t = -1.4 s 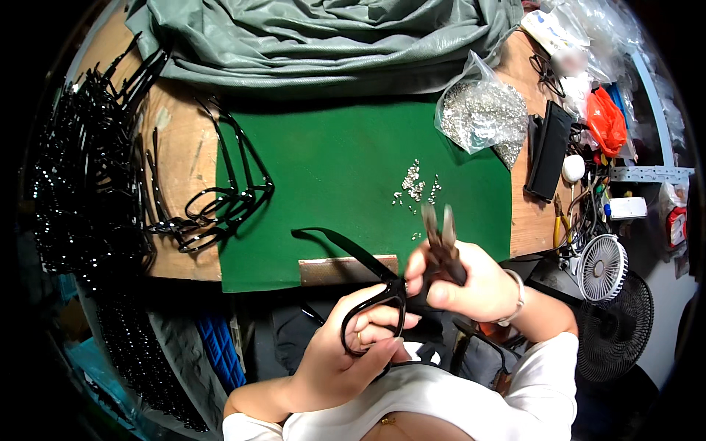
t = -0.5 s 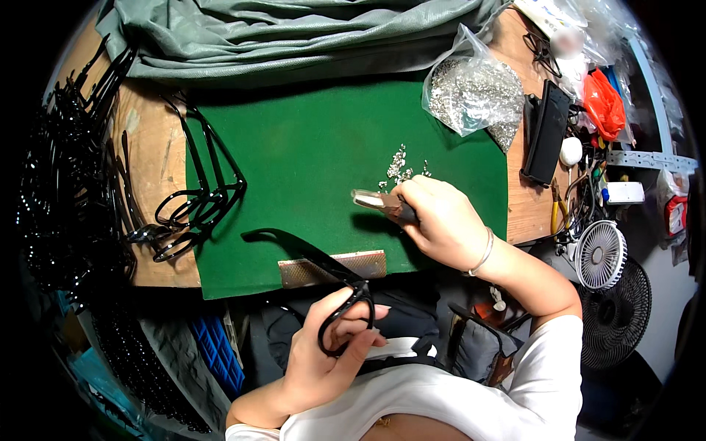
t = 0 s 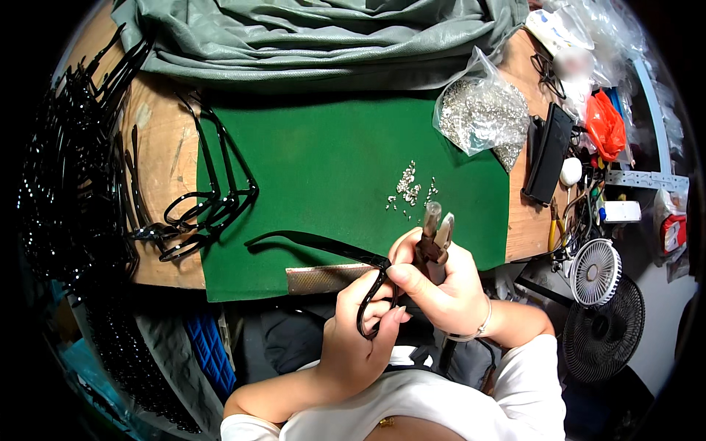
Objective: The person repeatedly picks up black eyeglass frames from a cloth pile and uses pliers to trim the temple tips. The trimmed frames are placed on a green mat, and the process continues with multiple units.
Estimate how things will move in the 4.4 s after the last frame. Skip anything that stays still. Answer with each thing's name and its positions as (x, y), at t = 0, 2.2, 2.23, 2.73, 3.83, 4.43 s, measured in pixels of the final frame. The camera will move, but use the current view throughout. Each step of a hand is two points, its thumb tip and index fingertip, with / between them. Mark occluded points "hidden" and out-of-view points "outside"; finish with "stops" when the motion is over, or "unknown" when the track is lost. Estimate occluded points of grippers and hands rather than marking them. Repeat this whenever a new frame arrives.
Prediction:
pliers with dark handles: (432, 245) (428, 241) (428, 241) (423, 229) (430, 243) (444, 236)
black eyeglass frame: (377, 303) (278, 234) (269, 228) hidden (233, 222) (233, 222)
left hand: (392, 316)/(373, 270) (316, 249)/(305, 201) (305, 237)/(294, 193) (282, 164)/(268, 63) outside outside
right hand: (394, 271)/(399, 266) (420, 259)/(427, 245) (419, 260)/(426, 246) (414, 246)/(420, 233) (420, 249)/(426, 237) (429, 241)/(437, 228)

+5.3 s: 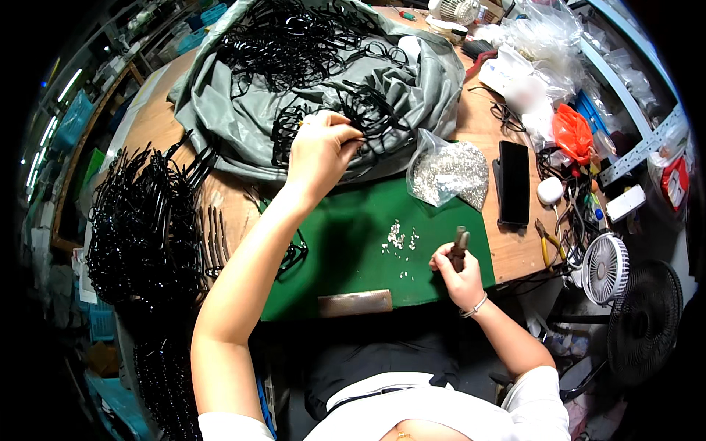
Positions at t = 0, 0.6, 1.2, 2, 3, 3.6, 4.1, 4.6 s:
pliers with dark handles: (458, 251) (416, 277) (406, 250) (425, 270) (404, 327) (406, 304) (395, 279) (410, 276)
bunch of black eyeglass frames: (342, 125) (334, 143) stops
black eyeglass frame: hidden (359, 313) (351, 279) (374, 256) (351, 262) (349, 304) (358, 323) (380, 323)
left hand: (354, 141)/(357, 127) (374, 377)/(345, 330) (391, 344)/(330, 279) (412, 316)/(363, 259) (387, 331)/(331, 265) (373, 365)/(340, 310) (367, 341)/(371, 344) (393, 338)/(378, 302)
right hand: (437, 256)/(437, 259) (430, 280)/(422, 256) (415, 263)/(417, 255) (406, 300)/(407, 300) (401, 341)/(427, 329) (414, 315)/(409, 276) (411, 287)/(406, 275) (386, 299)/(391, 297)

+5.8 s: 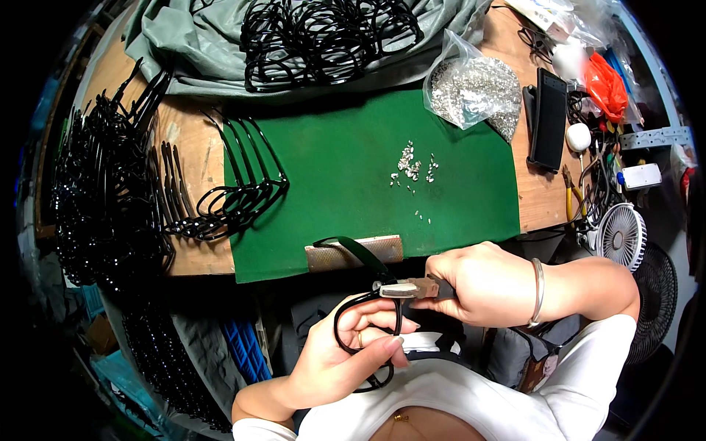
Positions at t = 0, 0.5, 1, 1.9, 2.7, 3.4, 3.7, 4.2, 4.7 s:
pliers with dark handles: (422, 288) (432, 214) (440, 214) (426, 199) (427, 197) (435, 210) (427, 216) (464, 200) (413, 184)
stack of black eyeglass frames: (214, 208) (214, 208) (214, 208) (70, 148) hidden hidden hidden hidden hidden
black eyeglass frame: (373, 329) (374, 320) (249, 180) hidden hidden hidden hidden hidden hidden
black eyeglass frame: hidden hidden hidden hidden hidden hidden hidden (280, 230) (334, 220)
left hand: (389, 342)/(395, 297) (395, 340)/(396, 285) (267, 193)/(259, 172) (89, 172)/(80, 165) (147, 242)/(98, 237) (327, 63)/(317, 36) (268, 102)/(267, 88) (197, 226)/(214, 230) (379, 312)/(305, 229)
right hand: (420, 309)/(438, 285) (426, 235)/(434, 220) (434, 233)/(440, 219) (421, 224)/(431, 214) (423, 223)/(430, 211) (429, 227)/(434, 213) (423, 235)/(428, 218) (454, 219)/(459, 206) (425, 200)/(424, 183)

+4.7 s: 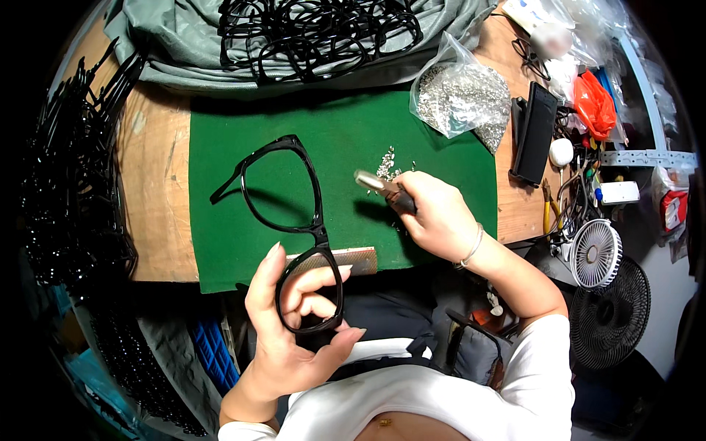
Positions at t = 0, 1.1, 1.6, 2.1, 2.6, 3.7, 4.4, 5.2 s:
pliers with dark handles: (392, 192) (419, 228) (397, 304) (401, 256) (383, 187) (404, 227) (399, 312) (412, 226)
black eyeglass frame: (309, 235) (321, 195) (323, 207) (320, 195) (326, 275) (353, 342) (340, 356) (273, 272)
left hand: (356, 332)/(276, 246) (383, 301)/(300, 202) (364, 321)/(292, 210) (359, 299)/(290, 201) (362, 339)/(309, 268) (378, 355)/(361, 286) (358, 374)/(364, 326) (296, 320)/(288, 274)
right hand: (403, 210)/(403, 192) (398, 289)/(382, 275) (395, 336)/(407, 312) (396, 294)/(405, 270) (391, 206)/(401, 192) (378, 291)/(379, 282) (397, 343)/(416, 317) (415, 243)/(416, 229)

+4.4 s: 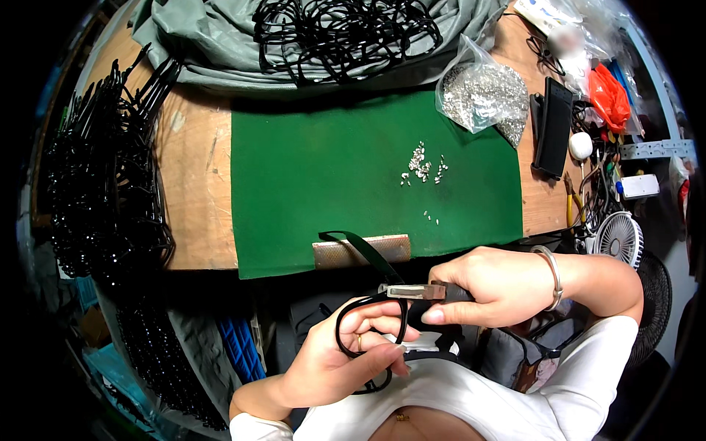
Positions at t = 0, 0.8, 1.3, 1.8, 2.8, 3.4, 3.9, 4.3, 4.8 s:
pliers with dark handles: (431, 292) (441, 217) (437, 219) (430, 209) (472, 221) (454, 293) (435, 292) (418, 248) (420, 204)
black eyeglass frame: (375, 333) (316, 248) (235, 225) stops
black eyeglass frame: hidden hidden hidden (424, 172) (388, 196) (387, 194) (407, 194) (385, 231) (385, 287)
left hand: (390, 354)/(398, 305) (336, 295)/(329, 253) (351, 57)/(349, 39) (291, 155)/(306, 184) (428, 273)/(378, 218) (422, 312)/(348, 202) (420, 301)/(355, 201) (413, 320)/(365, 235) (406, 347)/(393, 293)
right hand: (429, 320)/(446, 299) (445, 233)/(445, 220) (442, 234)/(441, 220) (441, 223)/(444, 210) (437, 263)/(436, 255) (451, 323)/(438, 304) (436, 319)/(451, 295) (428, 265)/(434, 214) (433, 221)/(436, 205)

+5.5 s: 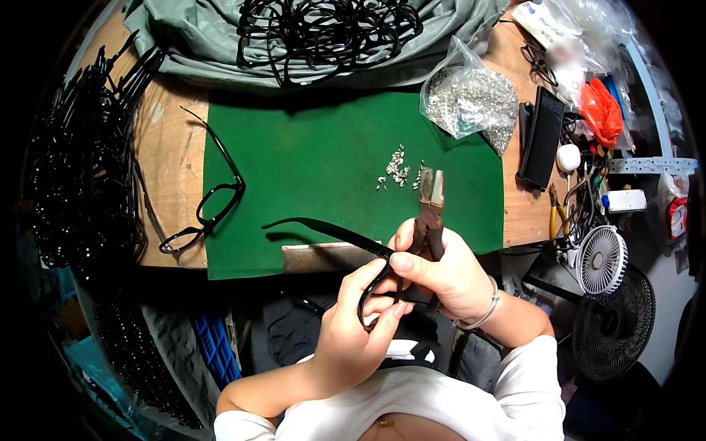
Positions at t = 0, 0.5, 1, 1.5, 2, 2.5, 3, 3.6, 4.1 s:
pliers with dark handles: (430, 214) (427, 296) (411, 296) (423, 238) (428, 234) (437, 250) (411, 217) (434, 226) (451, 222)
black eyeglass frame: (378, 293) (352, 332) (354, 338) (339, 328) (213, 191) (209, 226) stops
black eyeglass frame: hidden hidden hidden hidden hidden (412, 111) (326, 249) (344, 206) (382, 190)
left hand: (395, 311)/(380, 260) (372, 351)/(377, 299) (373, 349)/(380, 301) (359, 349)/(358, 297) (216, 199)/(204, 172) (352, 84)/(346, 88) (358, 344)/(289, 253) (398, 296)/(332, 215) (416, 286)/(366, 198)
right hand: (395, 257)/(399, 251) (421, 325)/(421, 308) (406, 319)/(431, 293) (418, 258)/(425, 236) (420, 256)/(425, 240) (433, 269)/(437, 251) (426, 236)/(427, 224) (424, 249)/(431, 236) (421, 268)/(417, 258)

